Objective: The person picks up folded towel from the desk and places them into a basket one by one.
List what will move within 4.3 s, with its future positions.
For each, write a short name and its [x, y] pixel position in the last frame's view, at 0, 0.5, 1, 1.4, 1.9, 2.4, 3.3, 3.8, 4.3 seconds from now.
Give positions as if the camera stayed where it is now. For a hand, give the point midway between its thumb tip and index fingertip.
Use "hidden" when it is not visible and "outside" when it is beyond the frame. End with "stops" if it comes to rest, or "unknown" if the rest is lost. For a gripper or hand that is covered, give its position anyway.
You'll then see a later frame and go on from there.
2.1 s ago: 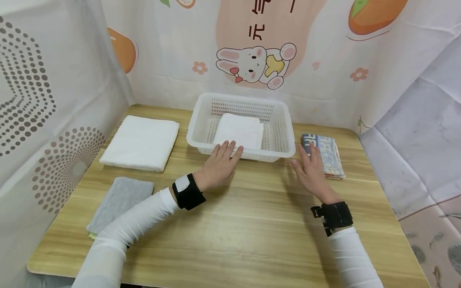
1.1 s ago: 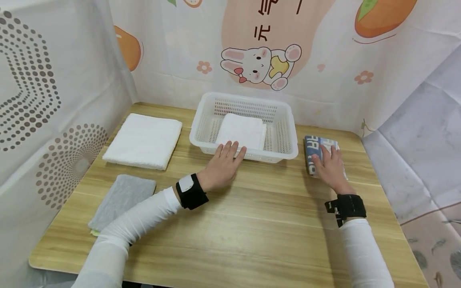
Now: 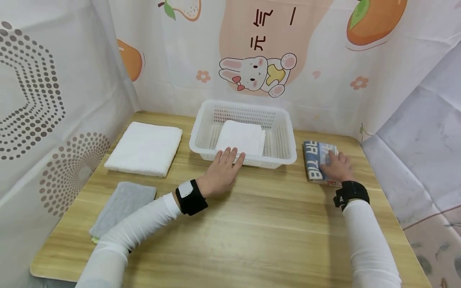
blue patterned folded towel: [322, 162] [321, 162] [321, 164] [321, 166] [321, 168] [320, 170] [318, 176] [316, 180] [316, 182]
right hand: [332, 158] [331, 162] [331, 163] [330, 165] [330, 169] [329, 171] [327, 177] [326, 180] [325, 183]

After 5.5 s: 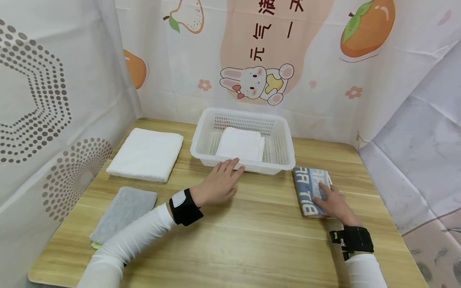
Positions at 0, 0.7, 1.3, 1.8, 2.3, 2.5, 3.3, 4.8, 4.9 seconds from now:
blue patterned folded towel: [313, 192] [312, 195] [311, 200] [309, 202] [307, 204] [307, 205] [301, 207] [288, 210] [287, 210]
left hand: [244, 179] [245, 188] [246, 194] [245, 196] [245, 196] [245, 196] [245, 198] stops
right hand: [323, 192] [322, 196] [320, 200] [319, 202] [317, 204] [316, 204] [310, 207] [298, 207] [298, 207]

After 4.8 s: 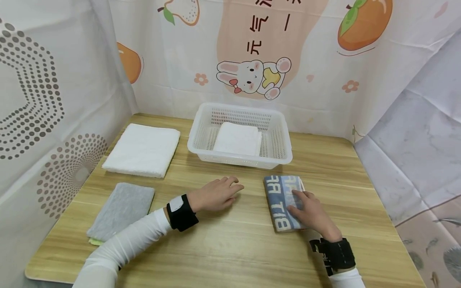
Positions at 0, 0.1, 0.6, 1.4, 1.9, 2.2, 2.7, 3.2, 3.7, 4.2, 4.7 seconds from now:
blue patterned folded towel: [285, 203] [284, 203] [280, 203] [272, 204] [268, 204] [265, 204] [261, 204] [258, 205] [256, 204] [254, 207] [251, 205]
right hand: [295, 200] [295, 200] [291, 201] [283, 201] [279, 202] [277, 203] [273, 203] [271, 203] [274, 198] [274, 197] [270, 196]

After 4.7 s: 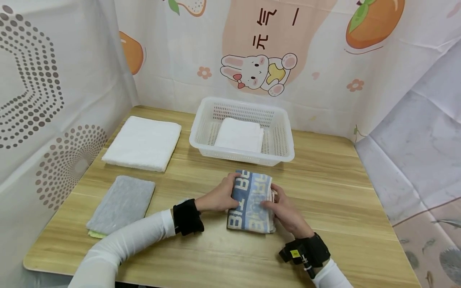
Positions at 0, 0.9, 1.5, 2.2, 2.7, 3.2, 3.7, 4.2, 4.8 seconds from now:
blue patterned folded towel: [251, 202] [251, 203] [249, 200] [253, 150] [251, 124] [248, 121] [245, 127] [244, 132] [243, 135]
left hand: [243, 190] [251, 193] [247, 185] [243, 132] [248, 110] [245, 108] [245, 124] [242, 133] [239, 137]
right hand: [271, 193] [265, 194] [269, 193] [277, 141] [268, 121] [262, 120] [256, 126] [254, 133] [252, 138]

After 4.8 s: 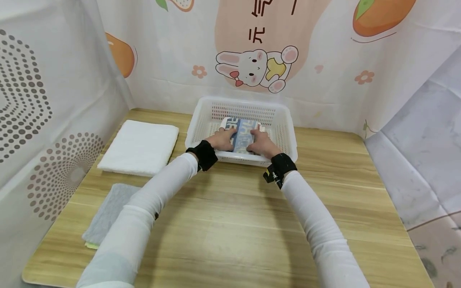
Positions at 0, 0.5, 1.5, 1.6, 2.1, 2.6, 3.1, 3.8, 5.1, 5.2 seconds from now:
left hand: [239, 138] [239, 140] [239, 140] [239, 139] [241, 137] [247, 144] [244, 155] [235, 167] [190, 177] [184, 178]
right hand: [253, 139] [253, 140] [253, 139] [253, 138] [252, 138] [251, 160] [251, 168] [252, 172] [251, 177] [251, 177]

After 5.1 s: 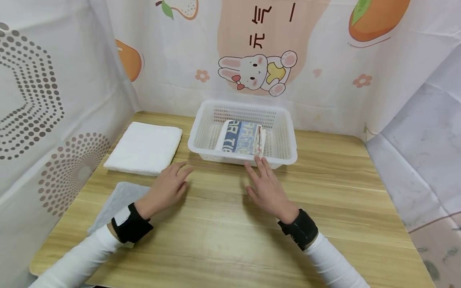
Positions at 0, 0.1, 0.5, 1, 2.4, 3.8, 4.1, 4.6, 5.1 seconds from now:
gray folded towel: [121, 201] [121, 201] [121, 201] [132, 214] [131, 213] [146, 210] [150, 210] [153, 209] [155, 210]
left hand: [192, 176] [186, 177] [158, 182] [142, 191] [139, 196] [154, 196] [157, 195] [160, 195] [162, 195]
right hand: [251, 176] [251, 176] [252, 177] [252, 177] [251, 182] [249, 187] [249, 188] [248, 191] [247, 193]

